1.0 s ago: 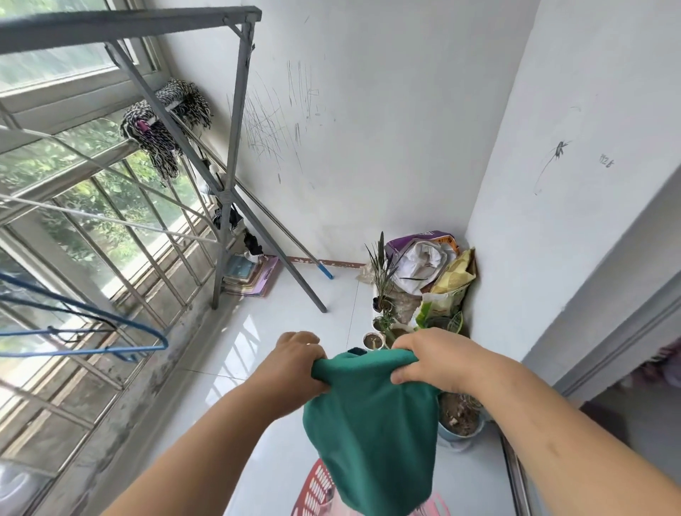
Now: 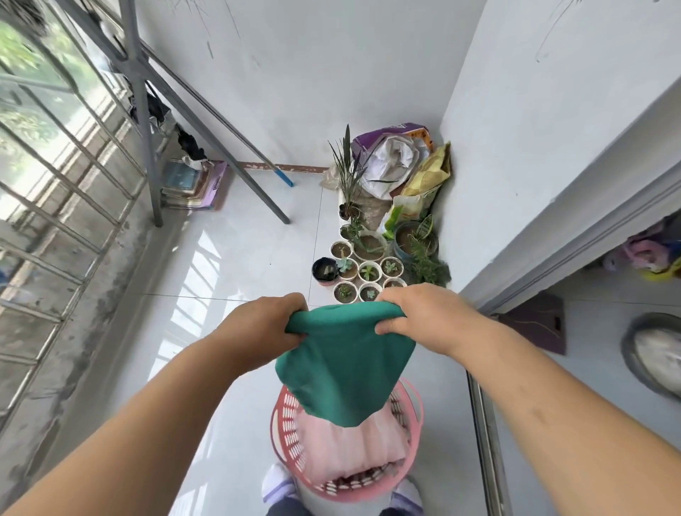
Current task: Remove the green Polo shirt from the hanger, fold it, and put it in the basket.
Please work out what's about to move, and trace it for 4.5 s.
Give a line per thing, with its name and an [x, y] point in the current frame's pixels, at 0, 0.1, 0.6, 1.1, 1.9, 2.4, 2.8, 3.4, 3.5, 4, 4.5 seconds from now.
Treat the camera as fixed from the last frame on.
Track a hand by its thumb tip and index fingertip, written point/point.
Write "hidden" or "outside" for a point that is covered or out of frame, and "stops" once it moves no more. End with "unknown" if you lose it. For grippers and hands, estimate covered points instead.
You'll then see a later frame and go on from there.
green polo shirt: [345, 360] [349, 356] [360, 382] [351, 448] [343, 436] [343, 433] [344, 421] [343, 418] [343, 419] [347, 415] [346, 412]
left hand: [303, 328]/[302, 319] [304, 328]/[303, 320] [320, 400]/[319, 388] [325, 508]/[329, 492] [318, 414]/[314, 417] [317, 411]/[311, 417] [312, 398]/[314, 404] [321, 437]/[316, 435] [320, 436]/[317, 434] [323, 462]/[320, 456] [319, 446]/[326, 419]
right hand: [371, 324]/[377, 312] [374, 323]/[381, 311] [390, 382]/[379, 363] [390, 494]/[382, 474] [365, 401]/[367, 405] [364, 404]/[367, 410] [368, 395]/[372, 411] [358, 391]/[356, 382] [361, 391]/[358, 383] [373, 441]/[383, 434] [378, 437]/[365, 410]

